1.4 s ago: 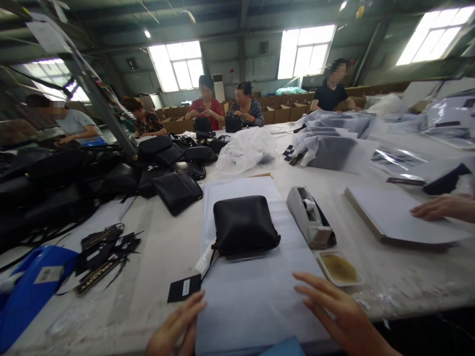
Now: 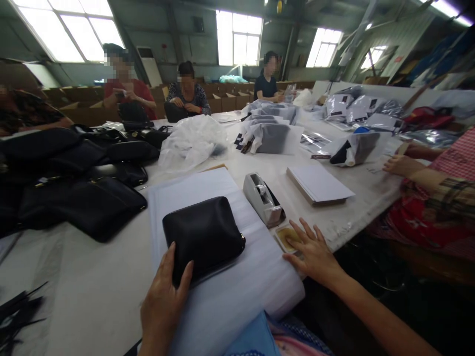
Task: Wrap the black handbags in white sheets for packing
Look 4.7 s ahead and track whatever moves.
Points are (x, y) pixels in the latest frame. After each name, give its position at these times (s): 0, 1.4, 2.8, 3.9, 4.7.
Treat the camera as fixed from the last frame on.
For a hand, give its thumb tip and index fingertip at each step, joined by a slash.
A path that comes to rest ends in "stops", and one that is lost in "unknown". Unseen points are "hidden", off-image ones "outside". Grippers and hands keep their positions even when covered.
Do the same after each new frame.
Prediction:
white wrapping sheet: (223, 272) (195, 199) (215, 224) (212, 232) (211, 229)
left hand: (187, 262)/(171, 244) (178, 269)/(168, 247) (207, 269)/(207, 243) (212, 275)/(206, 247) (210, 285)/(212, 261)
right hand: (286, 254)/(287, 240) (209, 176)/(207, 178) (237, 241)/(221, 244) (246, 284)/(247, 288) (225, 265)/(211, 258)

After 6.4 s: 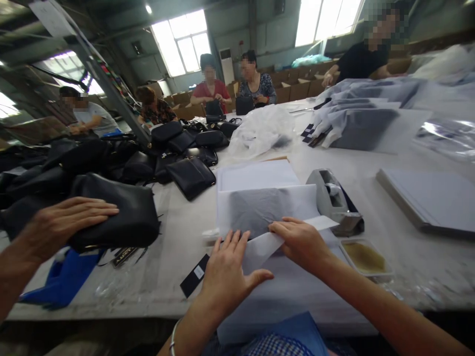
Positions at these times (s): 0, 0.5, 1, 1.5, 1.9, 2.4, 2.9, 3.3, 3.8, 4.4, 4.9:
piece of clear tape: hidden hidden hidden hidden hidden (348, 200) (356, 229) (375, 226) (287, 206) hidden hidden
left hand: (271, 275)/(250, 233) (231, 240)/(243, 239) (234, 224)/(236, 222) (259, 231)/(265, 222) (261, 232)/(269, 216) stops
right hand: (288, 238)/(272, 237) (304, 232)/(284, 226) (286, 215)/(286, 215) (282, 208)/(285, 209) (346, 201)/(348, 196) (361, 209)/(356, 210) (361, 227)/(359, 230) (400, 235)/(375, 228) (288, 208)/(293, 207) (311, 182)/(311, 178) (350, 204)/(346, 206)

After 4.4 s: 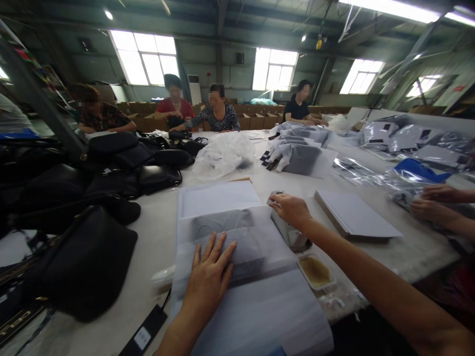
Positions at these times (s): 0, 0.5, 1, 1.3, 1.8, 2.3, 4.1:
black handbag: (229, 245) (229, 245) (229, 245) (229, 245) (223, 250) (214, 252) (213, 191)
white wrapping sheet: (234, 245) (237, 252) (231, 255) (228, 254) (202, 269) (180, 264) (200, 182)
piece of clear tape: hidden (296, 220) (307, 250) (320, 242) (254, 245) (203, 231) hidden
left hand: (226, 263)/(235, 243) (227, 262)/(234, 243) (228, 263)/(235, 244) (227, 263)/(233, 241) (204, 246)/(207, 227) (199, 244)/(198, 225) (200, 208)/(179, 192)
right hand: (271, 204)/(271, 200) (301, 224)/(298, 225) (311, 249)/(308, 249) (324, 243)/(319, 240) (256, 248)/(257, 248) (209, 240)/(210, 228) (236, 196)/(238, 178)

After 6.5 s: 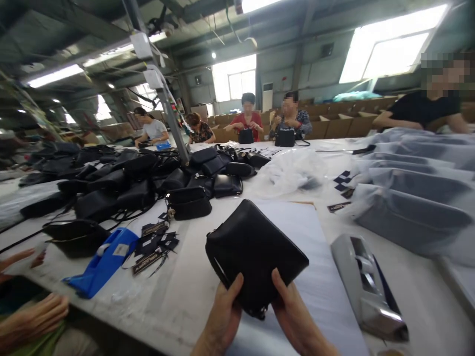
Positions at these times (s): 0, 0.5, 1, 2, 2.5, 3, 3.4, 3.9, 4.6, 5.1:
black handbag: (254, 255) (279, 251) (279, 254) (287, 266) (282, 267) (279, 266) (278, 261) (278, 256) (280, 272) (280, 272)
white wrapping sheet: (304, 287) (304, 287) (304, 287) (304, 287) (304, 287) (304, 287) (304, 287) (275, 218) (285, 240) (282, 254)
left hand: (235, 270)/(236, 257) (225, 240)/(227, 232) (235, 264)/(231, 264) (263, 285)/(262, 269) (277, 279)/(285, 257) (281, 284)/(285, 257) (278, 281)/(283, 257) (275, 275)/(280, 253) (264, 246)/(270, 249) (257, 267)/(264, 268)
right hand: (273, 269)/(267, 253) (301, 247)/(288, 253) (300, 246)/(294, 243) (368, 322)/(362, 306) unknown

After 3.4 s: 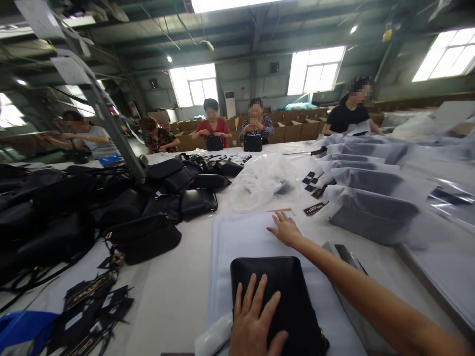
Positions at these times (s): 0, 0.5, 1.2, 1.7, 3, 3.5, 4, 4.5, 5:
black handbag: (275, 305) (274, 298) (280, 324) stops
white wrapping sheet: (267, 252) (263, 245) (279, 278) (275, 290) (275, 295) (274, 295) (275, 298) (278, 308) (278, 311)
left hand: (277, 328)/(279, 294) (273, 322)/(274, 290) (255, 289)/(263, 290) (251, 325)/(260, 320) (274, 345)/(278, 314) (274, 354)/(280, 321) outside/(279, 319) outside (277, 343)/(271, 347)
right hand: (269, 226)/(271, 219) (270, 223)/(267, 224) (293, 290)/(278, 266) (312, 333)/(291, 321) outside/(288, 340) outside outside outside/(305, 340) (308, 355)/(293, 345)

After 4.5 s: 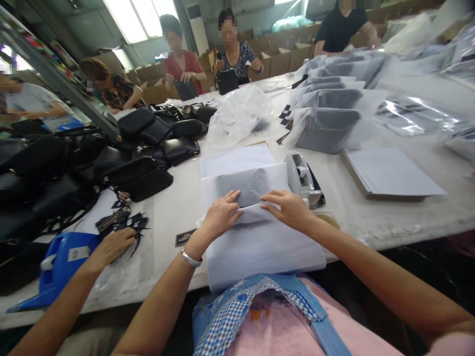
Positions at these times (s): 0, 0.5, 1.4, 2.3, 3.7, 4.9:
left hand: (242, 213)/(239, 216) (242, 205)/(239, 210) (234, 192)/(234, 194) (244, 197)/(248, 190) stops
right hand: (261, 209)/(259, 202) (260, 207)/(252, 206) (259, 186)/(261, 185) (266, 172)/(264, 170) (340, 201)/(331, 199) (272, 159)/(274, 157)

